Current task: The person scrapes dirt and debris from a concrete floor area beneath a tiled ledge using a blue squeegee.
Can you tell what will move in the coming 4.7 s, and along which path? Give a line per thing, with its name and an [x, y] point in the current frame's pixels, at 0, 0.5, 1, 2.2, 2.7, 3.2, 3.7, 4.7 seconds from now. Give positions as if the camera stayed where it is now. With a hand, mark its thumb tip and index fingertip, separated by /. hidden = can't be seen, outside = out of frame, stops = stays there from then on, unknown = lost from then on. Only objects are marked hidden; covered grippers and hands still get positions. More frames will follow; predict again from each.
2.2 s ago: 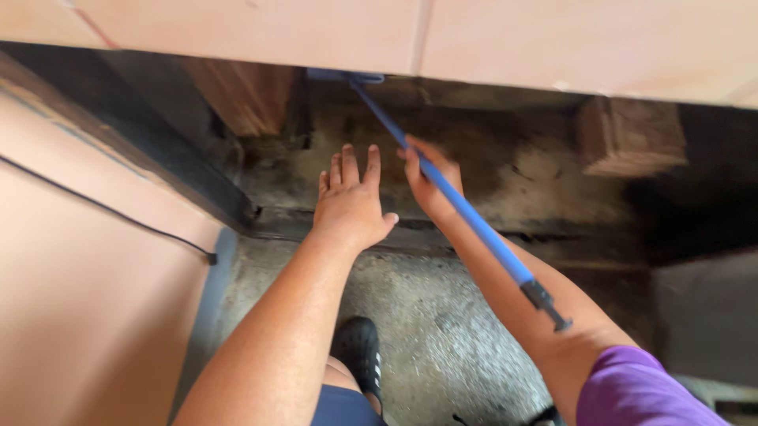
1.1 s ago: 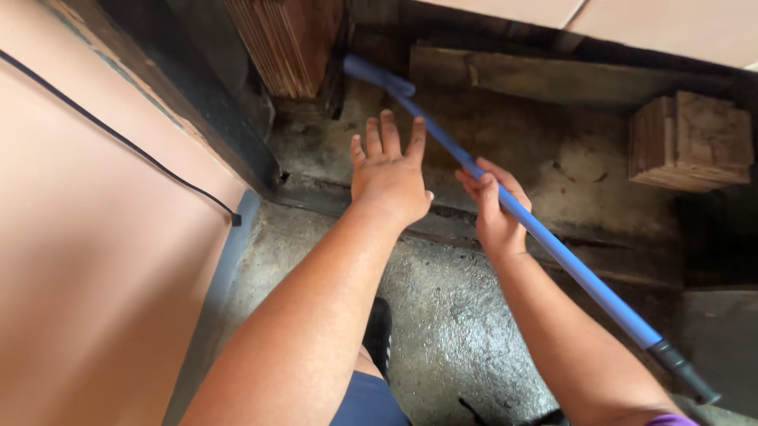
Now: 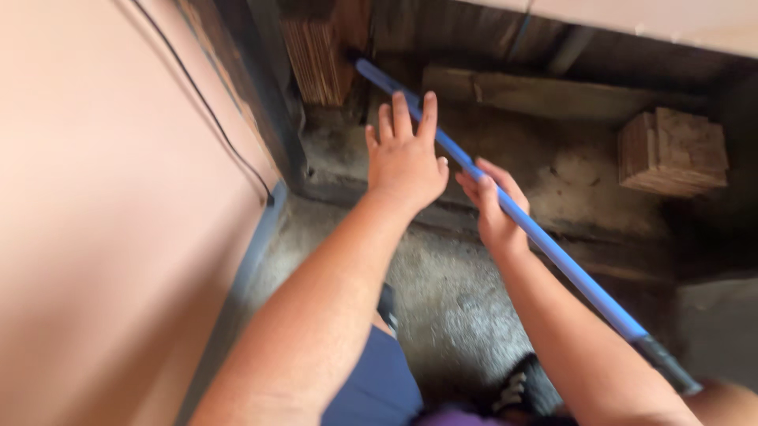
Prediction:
blue long-handled broom: [491, 189] [465, 78] [464, 27] [471, 170] [425, 213] [470, 227] [471, 172] [481, 228]
left hand: [441, 166]/[432, 95] [405, 136]/[384, 57] [397, 129]/[376, 50] [342, 142]/[346, 90] [331, 170]/[326, 117] [346, 182]/[339, 128] [353, 183]/[348, 130] [347, 185]/[344, 133]
right hand: [489, 173]/[483, 159] [445, 61]/[450, 44] [414, 7]/[419, 6] [449, 153]/[444, 133] [411, 203]/[410, 187] [454, 210]/[456, 190] [434, 163]/[431, 155] [439, 216]/[436, 203]

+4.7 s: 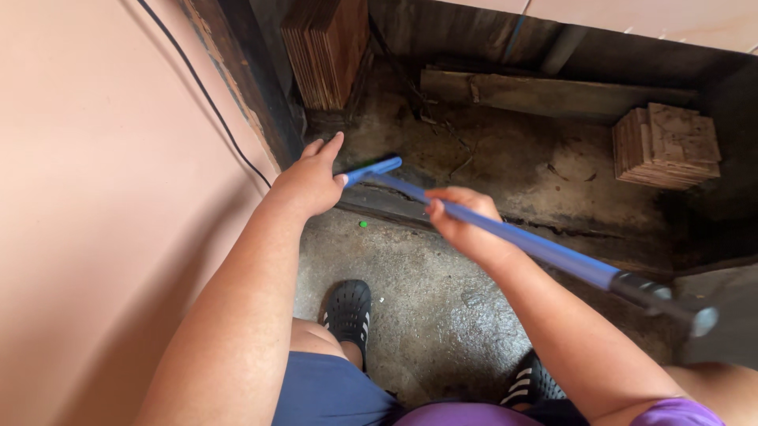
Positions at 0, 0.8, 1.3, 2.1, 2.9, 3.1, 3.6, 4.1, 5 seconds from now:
blue long-handled broom: [468, 217] [491, 221] [511, 209] [423, 170] [430, 220] [443, 211] [443, 213] [412, 129] [504, 204]
left hand: [341, 180]/[338, 132] [370, 200]/[380, 156] [382, 201]/[376, 148] [380, 198]/[363, 142] [387, 201]/[373, 139] [387, 205]/[375, 142] [388, 201]/[372, 137] [387, 191]/[370, 127] [394, 210]/[384, 147]
right hand: [428, 206]/[425, 195] [455, 213]/[449, 200] [478, 196]/[474, 188] [413, 157]/[413, 144] [420, 212]/[415, 184] [422, 215]/[424, 183] [428, 201]/[432, 179] [403, 120]/[407, 107] [490, 201]/[480, 189]

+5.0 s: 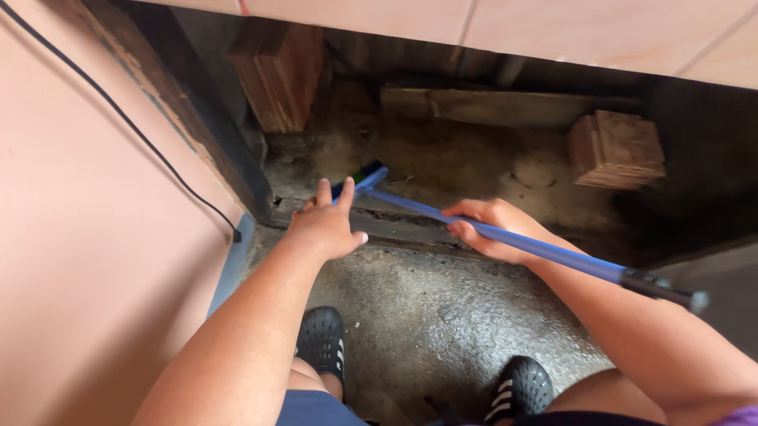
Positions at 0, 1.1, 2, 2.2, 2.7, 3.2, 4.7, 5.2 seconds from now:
blue long-handled broom: [474, 226] [479, 229] [419, 201] [400, 206] [444, 213] [499, 223] [422, 282] [422, 290]
thin bent scrap of string: hidden hidden [287, 210] [287, 210] [287, 210] [287, 210] [386, 147] [397, 101]
left hand: [365, 240]/[350, 176] [370, 258]/[362, 201] [366, 252]/[353, 193] [363, 254]/[352, 197] [362, 257]/[352, 199] [339, 255]/[335, 217] [404, 205]/[400, 183] [414, 160]/[405, 128]
right hand: [459, 224]/[449, 212] [468, 224]/[463, 208] [403, 191]/[405, 176] [393, 196]/[393, 185] [432, 209]/[424, 197] [510, 216]/[489, 216] [444, 275]/[436, 286] [441, 278]/[433, 293]

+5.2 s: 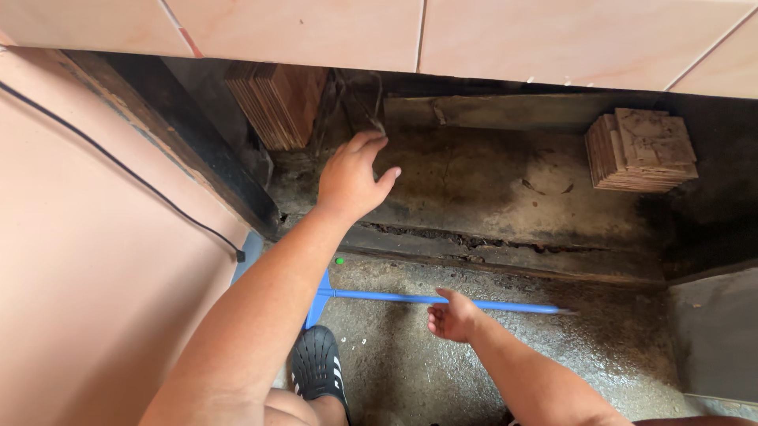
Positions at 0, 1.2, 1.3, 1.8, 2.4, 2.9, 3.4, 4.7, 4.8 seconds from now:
blue long-handled broom: [424, 299] [424, 299] [424, 299] [419, 292] [425, 279] [475, 271] [463, 262] [377, 192] [385, 208]
thin bent scrap of string: [377, 112] [429, 140] stops
left hand: [394, 173]/[384, 140] [395, 201]/[387, 149] [393, 217]/[388, 169] [399, 273]/[407, 227] [407, 295]/[414, 249] [428, 259]/[429, 254] [421, 243]/[425, 238] [310, 241]/[288, 191] [312, 241]/[291, 189]
right hand: [439, 286]/[432, 302] [426, 208]/[423, 204] [420, 246]/[418, 242] [443, 297]/[440, 293] [446, 292]/[448, 279] [496, 280]/[497, 257] [489, 303]/[492, 268] [368, 211]/[367, 198] [367, 210]/[365, 193]

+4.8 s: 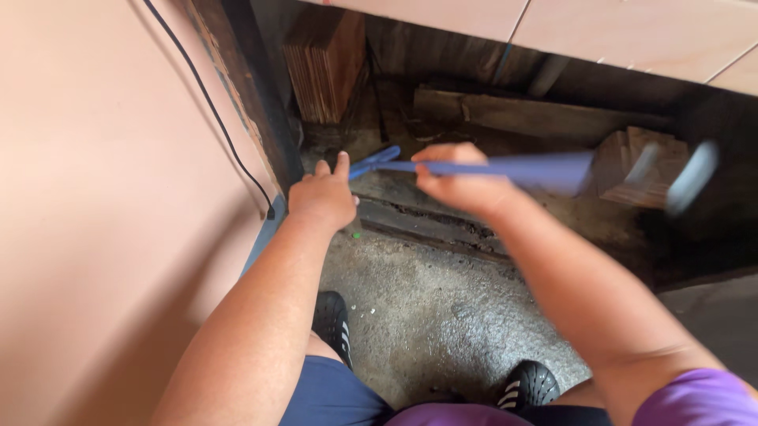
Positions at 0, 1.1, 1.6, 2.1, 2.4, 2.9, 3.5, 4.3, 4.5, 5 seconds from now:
blue long-handled broom: [450, 168] [433, 223] [441, 207] [463, 202] [474, 189] [450, 199] [488, 174] [486, 178] [500, 161] [483, 201]
left hand: [357, 201]/[344, 152] [383, 218]/[373, 162] [388, 225]/[377, 166] [394, 230]/[384, 173] [395, 232]/[386, 174] [407, 226]/[402, 163] [420, 218]/[417, 149] [426, 219]/[425, 151] [426, 216]/[426, 149] [433, 207]/[431, 143]
right hand: [416, 178]/[415, 164] [411, 209]/[412, 194] [428, 196]/[434, 179] [452, 189]/[457, 173] [462, 186]/[467, 168] [432, 196]/[436, 181] [471, 169]/[473, 150] [464, 177]/[468, 162] [479, 156]/[483, 138] [458, 202]/[461, 188]

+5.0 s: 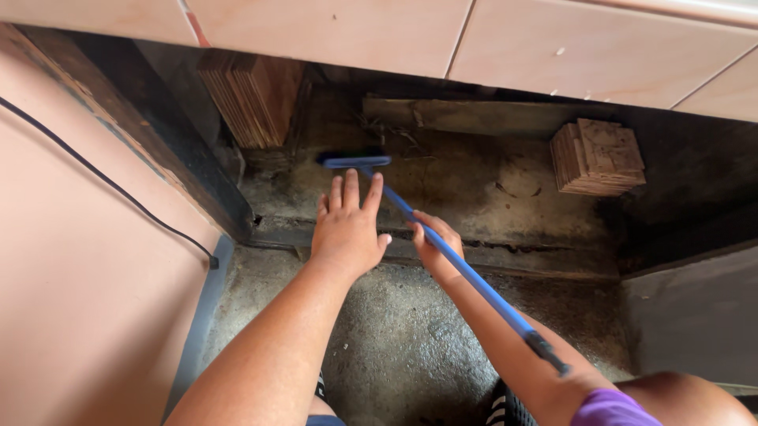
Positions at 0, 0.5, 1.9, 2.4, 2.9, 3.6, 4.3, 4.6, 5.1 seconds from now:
blue long-handled broom: [432, 237] [440, 199] [469, 194] [456, 207] [437, 223] [556, 238] [591, 276] [587, 283] [633, 287]
left hand: [388, 239]/[376, 173] [387, 241]/[376, 176] [389, 248]/[380, 181] [386, 252]/[378, 186] [357, 253]/[343, 192] [381, 272]/[376, 205] [412, 295]/[415, 228] [422, 295]/[425, 227] [447, 294]/[451, 222]
right hand: [417, 226]/[417, 210] [428, 181]/[429, 166] [455, 175]/[457, 161] [444, 198]/[448, 186] [421, 216]/[418, 205] [507, 239]/[503, 223] [548, 277]/[542, 262] [553, 285]/[544, 270] [592, 279]/[580, 272]

